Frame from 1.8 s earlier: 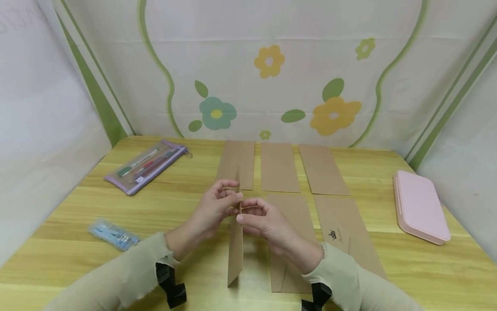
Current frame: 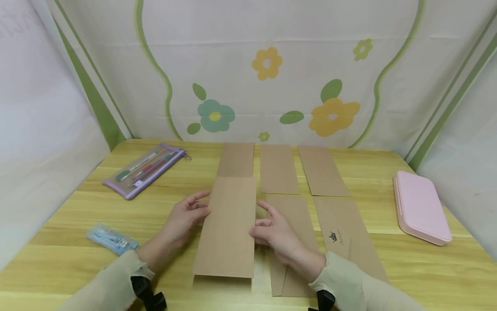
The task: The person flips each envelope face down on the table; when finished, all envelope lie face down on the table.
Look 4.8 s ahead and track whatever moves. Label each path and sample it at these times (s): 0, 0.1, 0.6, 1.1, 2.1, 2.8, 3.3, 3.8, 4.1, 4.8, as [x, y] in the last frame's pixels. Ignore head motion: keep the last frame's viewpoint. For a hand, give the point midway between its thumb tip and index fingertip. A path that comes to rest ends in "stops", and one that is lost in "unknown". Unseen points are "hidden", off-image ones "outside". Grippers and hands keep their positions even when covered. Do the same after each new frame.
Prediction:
brown paper envelope: [229, 224] [228, 225] [225, 236] stops
brown paper envelope: [293, 244] [293, 244] [293, 244] [293, 244] [293, 244] [293, 244] [293, 244] [293, 244] [292, 243] [285, 235]
left hand: [208, 203] [208, 204] [207, 216] [209, 219] [224, 211] [255, 215] [265, 218] [269, 219] [269, 219] [267, 210]
right hand: [253, 218] [252, 219] [248, 229] [246, 230] [259, 216] [297, 218] [313, 224] [313, 227] [313, 229] [305, 228]

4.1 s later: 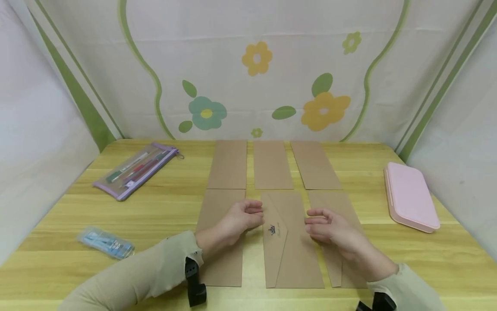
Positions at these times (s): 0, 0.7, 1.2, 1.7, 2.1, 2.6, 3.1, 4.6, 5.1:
brown paper envelope: [287, 238] [280, 230] [273, 227] [269, 225] [266, 224] [270, 226] [273, 224] [274, 215] [277, 227]
left hand: [264, 215] [262, 205] [260, 196] [262, 190] [264, 189] [269, 191] [273, 193] [250, 201] [255, 218]
right hand: [307, 222] [299, 222] [286, 219] [273, 217] [269, 212] [270, 213] [279, 211] [299, 209] [297, 221]

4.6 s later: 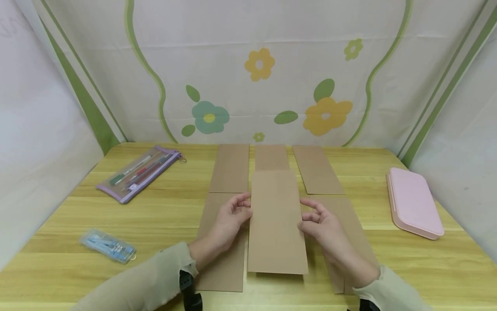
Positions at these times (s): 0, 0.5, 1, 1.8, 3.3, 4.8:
brown paper envelope: [276, 219] [279, 232] [279, 239] stops
left hand: [252, 205] [256, 222] [257, 227] [260, 224] [314, 214] [319, 209]
right hand: [300, 214] [299, 226] [299, 233] [299, 231] [370, 220] [363, 225]

